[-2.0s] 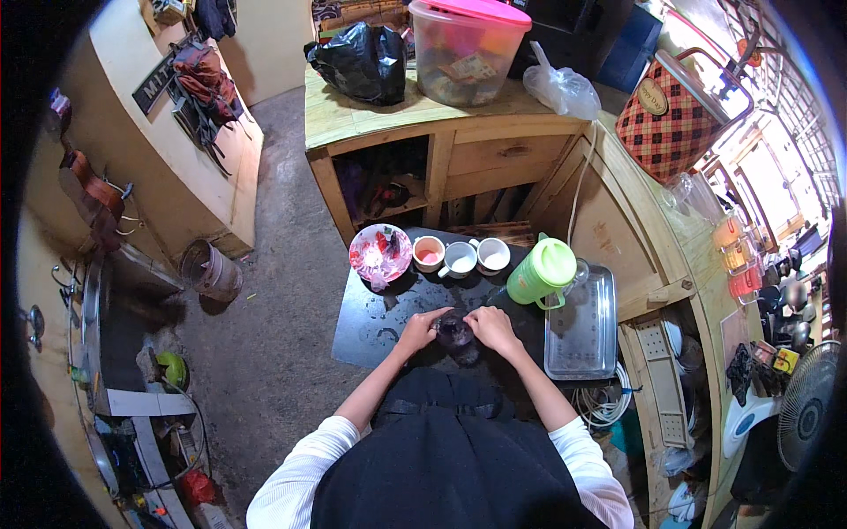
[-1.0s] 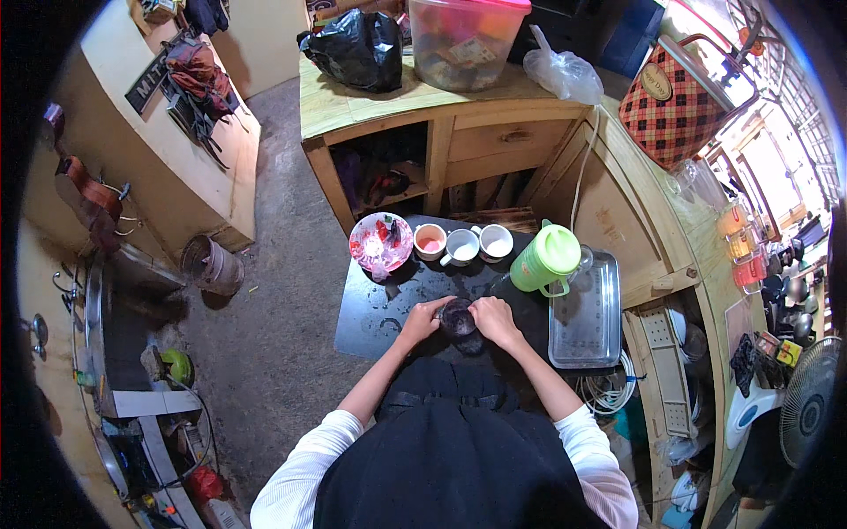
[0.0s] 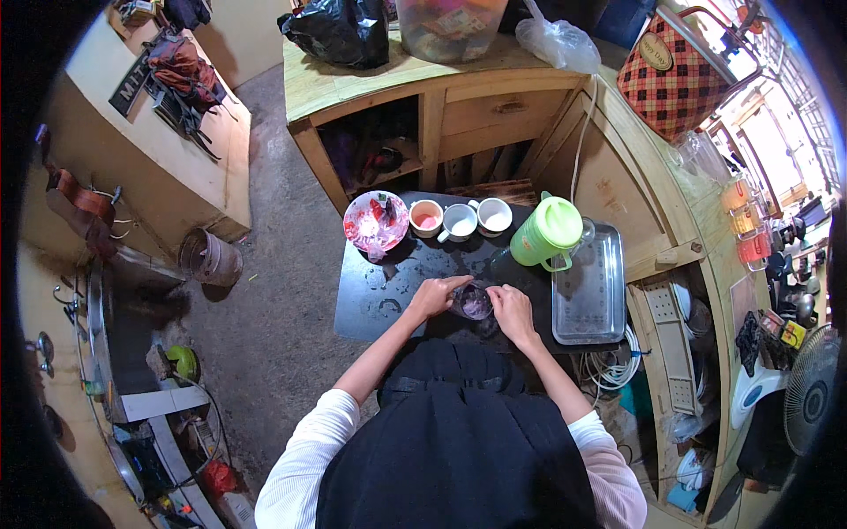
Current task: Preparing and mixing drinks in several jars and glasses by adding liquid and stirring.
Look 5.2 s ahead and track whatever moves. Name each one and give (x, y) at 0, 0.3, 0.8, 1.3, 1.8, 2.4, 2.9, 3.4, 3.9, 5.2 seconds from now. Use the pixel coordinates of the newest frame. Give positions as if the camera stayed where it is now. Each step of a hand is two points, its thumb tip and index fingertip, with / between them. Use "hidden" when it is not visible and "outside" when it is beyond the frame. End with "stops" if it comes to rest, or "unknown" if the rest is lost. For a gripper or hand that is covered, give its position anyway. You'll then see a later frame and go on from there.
metal spoon: (482, 295) (483, 304) (479, 305) (483, 297) (487, 291) (470, 292) (468, 295) (477, 296) (462, 291) (463, 289)
left hand: (454, 297)/(474, 276) (455, 297)/(474, 276) (440, 298)/(457, 274) stops
right hand: (494, 293)/(494, 294) (494, 303)/(494, 303) (507, 303)/(501, 311) (514, 297)/(509, 304) (519, 296)/(515, 299) (481, 293)/(481, 293) (475, 291)/(480, 294) (503, 289)/(500, 293) (473, 288)/(477, 290) (471, 287)/(479, 293)

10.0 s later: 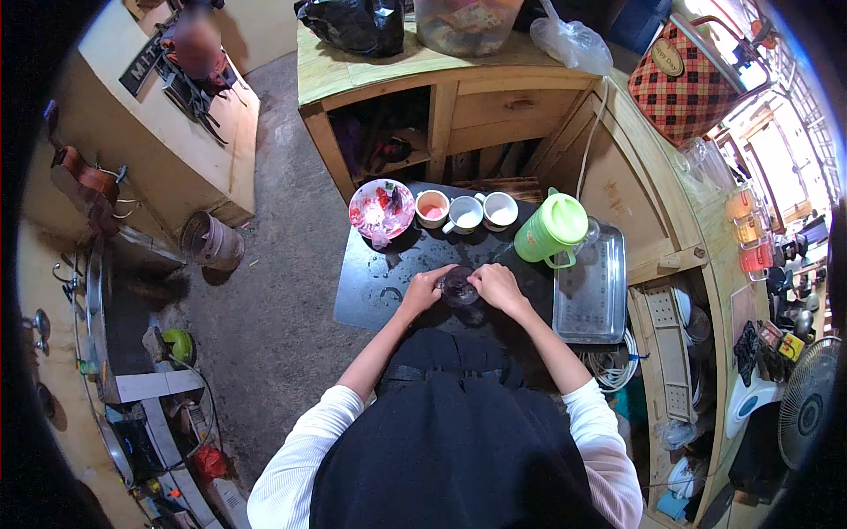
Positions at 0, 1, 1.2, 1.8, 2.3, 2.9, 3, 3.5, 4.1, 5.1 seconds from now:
clear glass mug with dark drink: (458, 287) (470, 292) (477, 295) (472, 294) (462, 290) stops
metal spoon: (466, 280) (478, 287) (487, 290) (491, 298) (492, 290) (492, 282) (492, 282) (488, 280) (467, 283) (479, 291)
left hand: (440, 287)/(457, 265) (452, 288)/(473, 267) (459, 290)/(481, 271) (458, 290)/(476, 269) (444, 290)/(461, 268) stops
right hand: (474, 277)/(478, 278) (490, 288)/(492, 288) (499, 289)/(500, 289) (513, 295)/(508, 300) (521, 287)/(523, 300) (524, 279)/(514, 283) (523, 279)/(514, 282) (520, 281)/(512, 282) (474, 282)/(477, 284) (502, 284)/(502, 288)

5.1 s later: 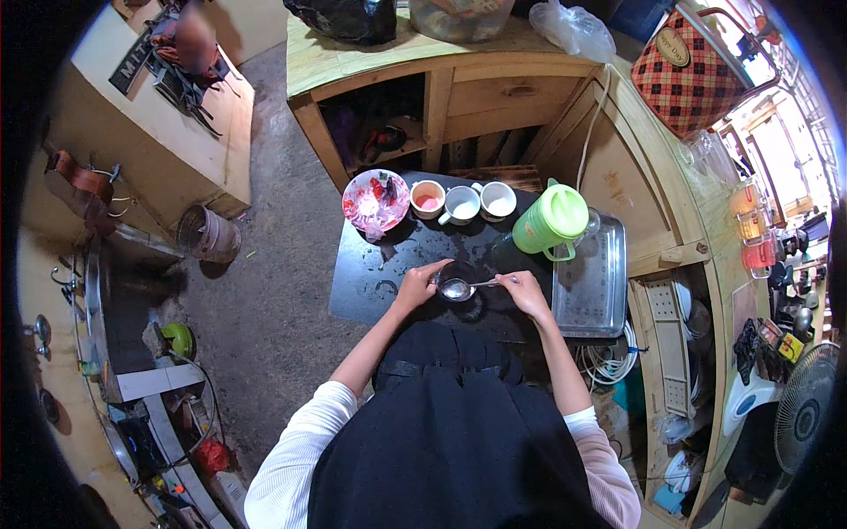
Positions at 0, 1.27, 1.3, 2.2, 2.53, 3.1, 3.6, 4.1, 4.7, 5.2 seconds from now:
metal spoon: (476, 284) (462, 290) (463, 291) (464, 289) (462, 279) (465, 278) (460, 283) (461, 275) (463, 283) (461, 284)
right hand: (499, 277)/(500, 281) (471, 294)/(474, 294) (471, 293)/(474, 294) (473, 292)/(481, 293) (469, 281)/(473, 279) (471, 280)/(476, 282) (468, 283)/(472, 285) (470, 275)/(474, 275) (469, 285)/(473, 287) (467, 286)/(471, 286)

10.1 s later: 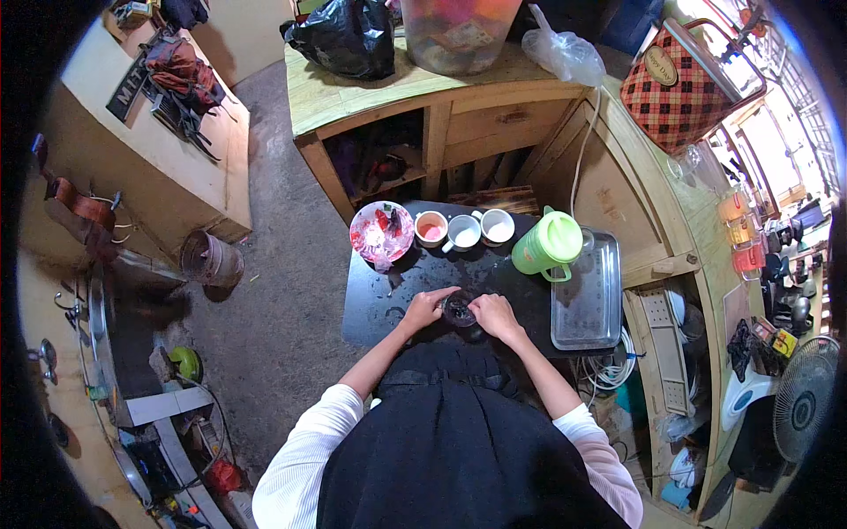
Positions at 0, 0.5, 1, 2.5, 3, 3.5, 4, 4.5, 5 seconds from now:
metal spoon: (466, 308) (467, 306) hidden (466, 303) (467, 306) (476, 305) (479, 309) stops
left hand: (443, 304)/(461, 287) (444, 305)/(462, 287) (444, 306)/(461, 286) (443, 306)/(461, 288) (443, 305)/(461, 286) (451, 300)/(471, 285) (456, 299)/(477, 285) stops

